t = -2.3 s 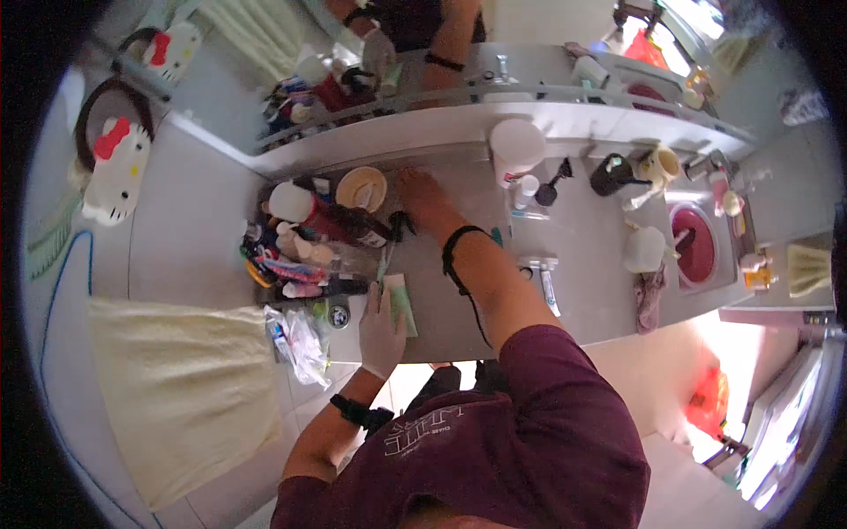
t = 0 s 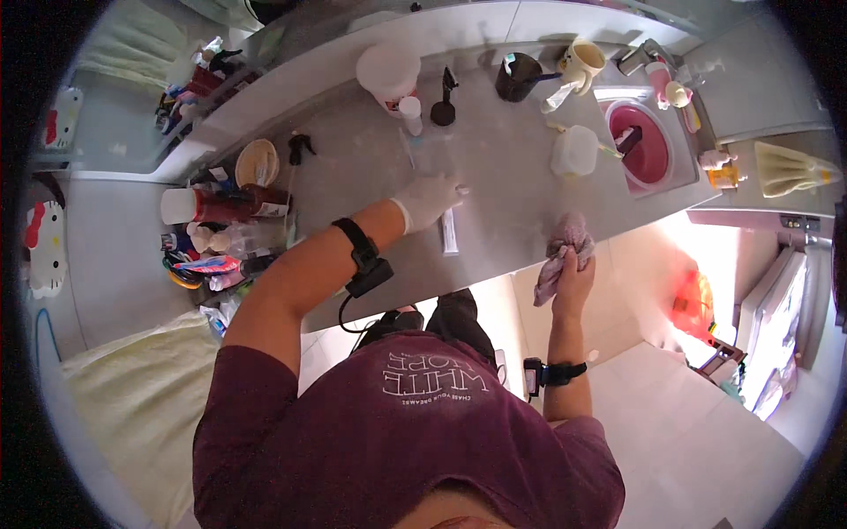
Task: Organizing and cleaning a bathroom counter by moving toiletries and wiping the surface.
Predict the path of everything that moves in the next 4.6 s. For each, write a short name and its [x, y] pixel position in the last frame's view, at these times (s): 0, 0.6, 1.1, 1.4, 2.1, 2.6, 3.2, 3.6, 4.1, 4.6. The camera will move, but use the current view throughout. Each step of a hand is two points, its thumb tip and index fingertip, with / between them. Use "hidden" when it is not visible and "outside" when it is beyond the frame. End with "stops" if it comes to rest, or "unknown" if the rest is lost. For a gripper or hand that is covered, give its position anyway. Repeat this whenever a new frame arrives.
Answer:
pink cleaning cloth: [565, 254] [520, 205] stops
small teal tube: [420, 204] [420, 204] [420, 204] [420, 204] [420, 204] [419, 216] [416, 203] [428, 202] [441, 201] [353, 155]
white toothpaste tube: [450, 231] [450, 231] [450, 231] [428, 236] [421, 237] [421, 237] [421, 237] [421, 237] [436, 192] [336, 171]
bunch of small toiletries: [459, 190] [361, 204] [349, 238] [370, 246] [368, 227] hidden hidden hidden hidden hidden
left hand: [444, 203]/[460, 196] [367, 207]/[374, 181] [333, 236]/[350, 211] [363, 247]/[374, 222] [359, 203]/[376, 202] [318, 197]/[320, 185] [328, 200]/[326, 171] [328, 205]/[314, 180] [316, 159]/[312, 128] [299, 168]/[294, 148]
right hand: [569, 248]/[575, 244] [424, 169]/[438, 142] [443, 165]/[442, 148] [461, 219]/[474, 209] [370, 226]/[372, 210] [426, 201]/[414, 189] [440, 199]/[436, 188] [457, 225]/[450, 218] [459, 213]/[464, 208] [350, 177]/[359, 181]

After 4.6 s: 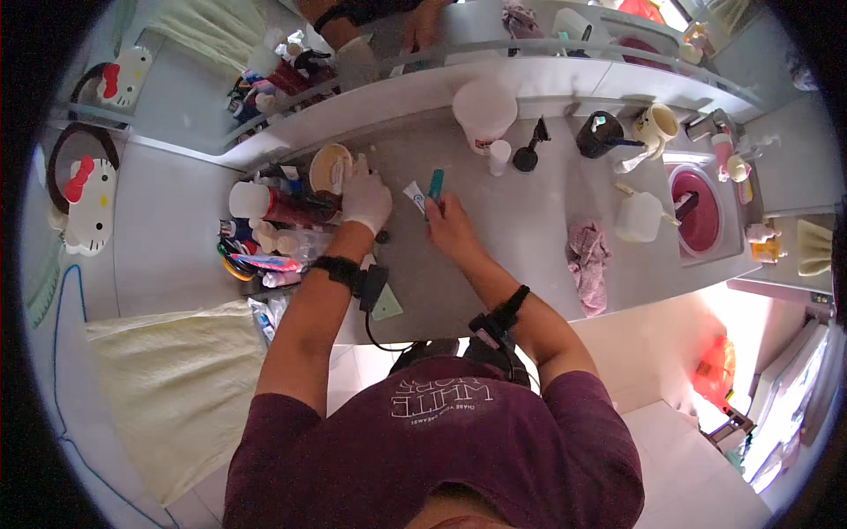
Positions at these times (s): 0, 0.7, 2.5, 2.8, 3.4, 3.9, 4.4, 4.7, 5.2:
pink cleaning cloth: [588, 266] [588, 266] [569, 266] [520, 279] [624, 287] [609, 297] [643, 263] [594, 225] [668, 221]
small teal tube: [435, 185] [364, 147] hidden hidden hidden hidden hidden hidden hidden
white toothpaste tube: [417, 198] hidden [378, 226] stops
translucent plastic container: [639, 217] [639, 217] [639, 217] [639, 217] [639, 217] [639, 217] [556, 221] [435, 212] [400, 181]
small black cap: [383, 237] [383, 237] [383, 237] [383, 237] [502, 220] [426, 237] [426, 237] hidden hidden
left hand: [373, 183]/[369, 162] [381, 220]/[375, 193] [400, 276]/[402, 259] [402, 279]/[395, 253] [477, 220]/[471, 193] [623, 255]/[599, 202] [569, 243]/[540, 214] [454, 225]/[412, 207] [423, 190]/[383, 181]
right hand: [424, 204]/[432, 209] [381, 156]/[382, 148] [552, 259]/[547, 249] [515, 293]/[515, 274] [597, 303]/[592, 300] [591, 320]/[587, 305] [630, 277]/[631, 267] [583, 237]/[579, 219] [656, 236]/[659, 219]

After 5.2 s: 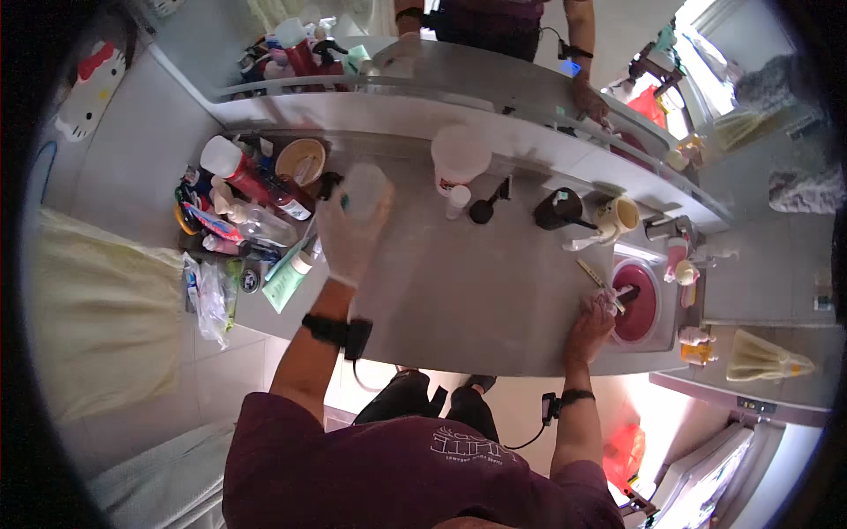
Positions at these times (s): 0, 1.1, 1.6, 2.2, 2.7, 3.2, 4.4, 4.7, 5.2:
pink cleaning cloth: [602, 305] [417, 293] [400, 281] [399, 293] [387, 243] [575, 307] stops
translucent plastic container: [363, 192] [341, 238] [337, 235] [335, 230] [361, 222] [377, 156] [340, 153] stops
small white bottle: [457, 201] [457, 201] [457, 201] [457, 201] [457, 201] [457, 201] [386, 212] [387, 208] [361, 193]
large white plastic tub: [459, 157] [459, 157] [459, 157] [459, 157] [459, 157] [459, 157] [459, 157] [453, 153] [384, 148]
left hand: [380, 208]/[347, 186] [358, 257]/[325, 235] [355, 250]/[320, 232] [350, 239]/[319, 221] [374, 239]/[342, 212] [396, 171]/[360, 150] [403, 217]/[385, 228] [404, 217]/[392, 207] [377, 194]/[363, 193]
right hand: [587, 317]/[594, 302] [416, 316]/[404, 294] [403, 298]/[392, 287] [405, 324]/[391, 304] [384, 285]/[373, 266] [563, 326]/[567, 307] [447, 239]/[485, 196] [432, 170]/[486, 153] [367, 171]/[393, 145]

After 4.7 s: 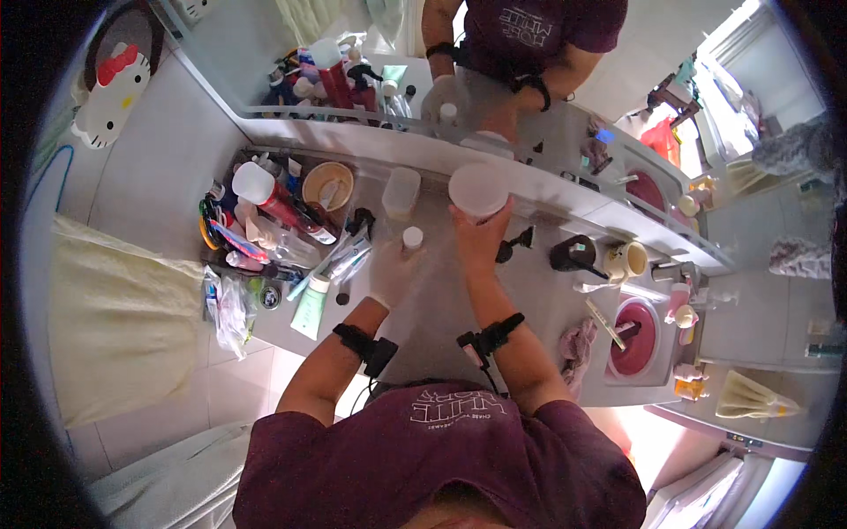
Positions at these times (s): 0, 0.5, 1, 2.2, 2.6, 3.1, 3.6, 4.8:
pink cleaning cloth: [577, 352] [577, 352] [577, 352] [577, 352] [577, 352] [577, 352] [585, 341] [411, 283]
small white bottle: [412, 242] [387, 223] [380, 212] [390, 208] stops
large white plastic tub: [478, 193] [411, 183] [449, 203] [425, 190] stops
black razor on round stand: [512, 246] [512, 246] [512, 246] [496, 233] [451, 199] stops
left hand: [427, 251]/[414, 240] [401, 224]/[386, 222] [396, 221]/[378, 218] [387, 241]/[369, 221] [396, 258]/[387, 240] [408, 266]/[406, 251] [419, 290]/[420, 277] [356, 364]/[358, 355]
right hand: [457, 208]/[510, 195] [393, 203]/[420, 178] [442, 217]/[455, 195] [475, 249]/[496, 230] [431, 216]/[449, 196] [473, 271]/[481, 246] [564, 350]/[574, 331] [404, 302]/[400, 291]

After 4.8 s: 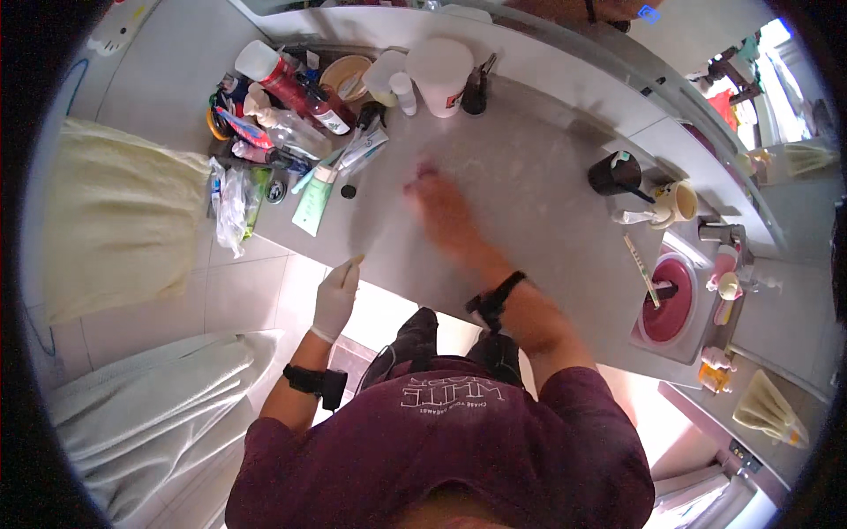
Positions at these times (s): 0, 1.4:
pink cleaning cloth: [423, 180] [423, 153]
left hand: [355, 269]/[361, 261] [337, 300]/[340, 286]
right hand: [416, 204]/[414, 192] [417, 180]/[408, 160]

